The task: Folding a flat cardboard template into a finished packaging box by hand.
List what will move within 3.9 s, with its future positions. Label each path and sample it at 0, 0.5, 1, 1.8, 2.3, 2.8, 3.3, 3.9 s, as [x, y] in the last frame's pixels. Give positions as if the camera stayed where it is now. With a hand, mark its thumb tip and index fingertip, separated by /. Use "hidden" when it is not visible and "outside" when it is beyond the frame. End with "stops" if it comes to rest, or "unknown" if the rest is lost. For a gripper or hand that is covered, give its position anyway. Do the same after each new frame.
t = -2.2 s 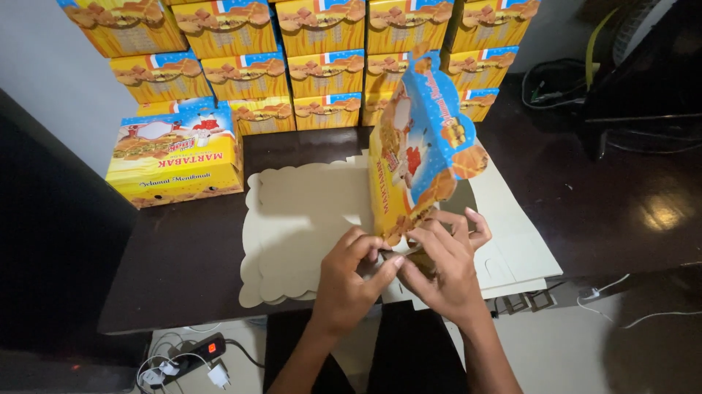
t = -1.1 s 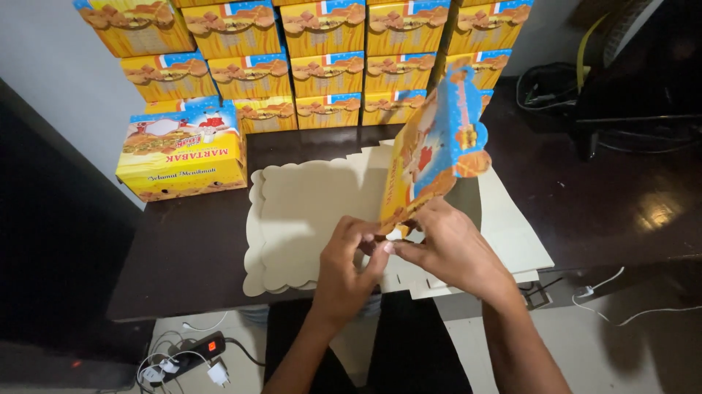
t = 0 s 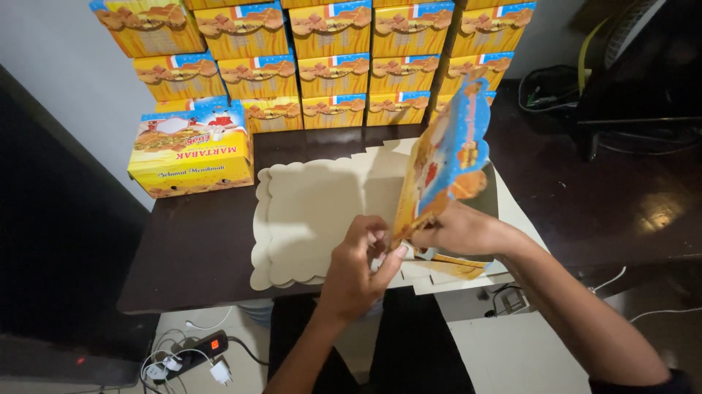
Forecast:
yellow and blue Martabak cardboard box with scalloped lid: [442, 188] [440, 192] [444, 192] [441, 197] [438, 195] [439, 197] [443, 202] [438, 204]
left hand: [402, 250]/[383, 231] [392, 236]/[389, 243] [397, 249]/[388, 251] [404, 267]/[410, 244] [404, 259]/[412, 273] [423, 257]/[414, 274] [406, 266]/[416, 258] [412, 261]/[405, 263]
right hand: [404, 240]/[411, 249] [407, 237]/[415, 247] [421, 234]/[428, 242] [405, 249]/[397, 254] [411, 244]/[397, 243] [417, 241]/[413, 243] [473, 187]/[480, 181] [496, 185]/[479, 168]

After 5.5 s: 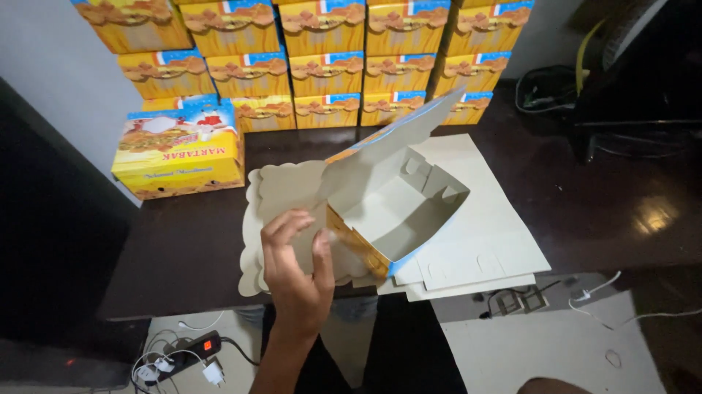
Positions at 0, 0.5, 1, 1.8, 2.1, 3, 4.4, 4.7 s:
yellow and blue Martabak cardboard box with scalloped lid: [395, 197] [392, 194] [386, 171] [393, 202] [378, 224] [362, 221] [349, 221] [346, 222]
left hand: [320, 231]/[308, 218] [323, 228]/[328, 208] [410, 275]/[401, 250] [482, 259]/[473, 230] [450, 284]/[443, 288] [384, 296]/[391, 297] [391, 307]/[408, 285] [396, 299]/[401, 288]

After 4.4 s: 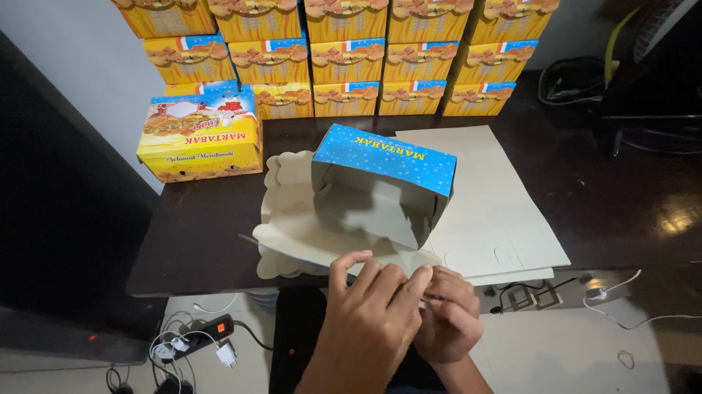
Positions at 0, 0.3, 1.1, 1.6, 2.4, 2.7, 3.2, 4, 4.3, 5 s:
yellow and blue Martabak cardboard box with scalloped lid: [367, 206] [364, 206] [374, 198] [374, 198] [390, 205] [394, 205] [400, 206] [392, 201] [390, 200] [387, 197]
left hand: [408, 290]/[425, 269] [413, 283]/[419, 272] [416, 279]/[413, 284] [420, 289]/[419, 283] [409, 297]/[396, 291] [402, 309]/[395, 294] [413, 300]/[402, 285] [403, 282]/[409, 288] [388, 300]/[408, 291] [405, 270]/[407, 272]
right hand: [420, 298]/[434, 308] [432, 281]/[436, 286] [425, 292]/[427, 292] [430, 300]/[431, 297] [412, 307]/[441, 326] [407, 303]/[441, 302] [419, 304]/[439, 306] [424, 293]/[462, 304] [427, 292]/[462, 309] [427, 277]/[459, 265]

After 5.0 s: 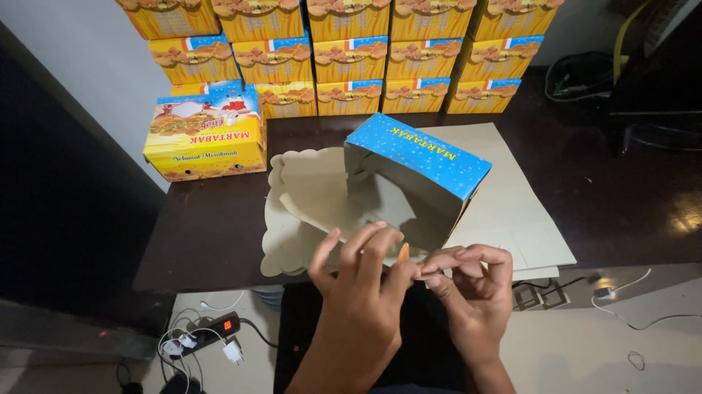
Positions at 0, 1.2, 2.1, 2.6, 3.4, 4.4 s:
left hand: [407, 268]/[409, 270] [430, 257]/[437, 264] [431, 245]/[436, 258] [411, 275]/[421, 278] [405, 298]/[424, 258] [404, 297]/[421, 270]
right hand: [430, 275]/[462, 263] [446, 265]/[449, 264] [448, 265]/[451, 273] [435, 286]/[435, 274] [427, 304]/[437, 299] [418, 282]/[424, 285]

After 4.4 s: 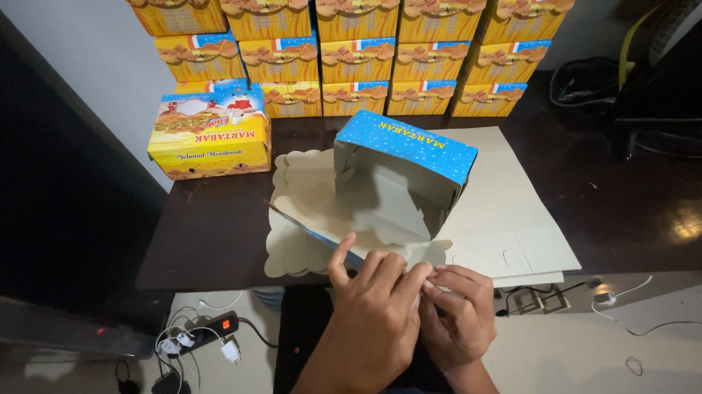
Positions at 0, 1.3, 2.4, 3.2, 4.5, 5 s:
yellow and blue Martabak cardboard box with scalloped lid: [386, 192] [390, 192] [376, 197] [371, 204] [381, 205] [374, 195]
left hand: [410, 300]/[427, 273] [407, 283]/[432, 283] [424, 293]/[429, 283] [420, 292]/[430, 283] [437, 323]/[426, 293] [405, 294]/[407, 278]
right hand: [423, 284]/[429, 287] [436, 289]/[437, 290] [441, 285]/[436, 287] [433, 290]/[438, 289] [438, 292]/[435, 298] [432, 306]/[414, 300]

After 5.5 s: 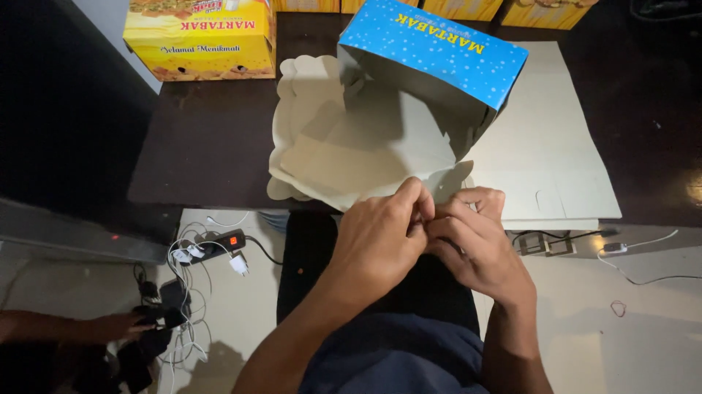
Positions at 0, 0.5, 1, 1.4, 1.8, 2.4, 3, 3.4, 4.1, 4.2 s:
yellow and blue Martabak cardboard box with scalloped lid: [406, 115] [433, 109] [439, 109] [461, 134] [457, 160] [407, 175] [405, 196] [396, 190] [398, 198] [397, 197]
left hand: [414, 223]/[423, 216] [422, 220]/[431, 208] [397, 239]/[442, 217] [409, 242]/[407, 196] [358, 216]/[359, 226] [429, 269]/[416, 277] [474, 353]/[458, 311] [463, 311]/[455, 315] [482, 328]/[471, 315] [481, 341]/[479, 315]
right hand: [433, 231]/[431, 237] [440, 230]/[437, 234] [438, 221]/[438, 225] [464, 256]/[461, 265] [528, 239]/[518, 234] [429, 283]/[442, 252] [466, 292]/[473, 274] [467, 285]/[491, 277] [477, 290]/[518, 285] [486, 291]/[522, 282]

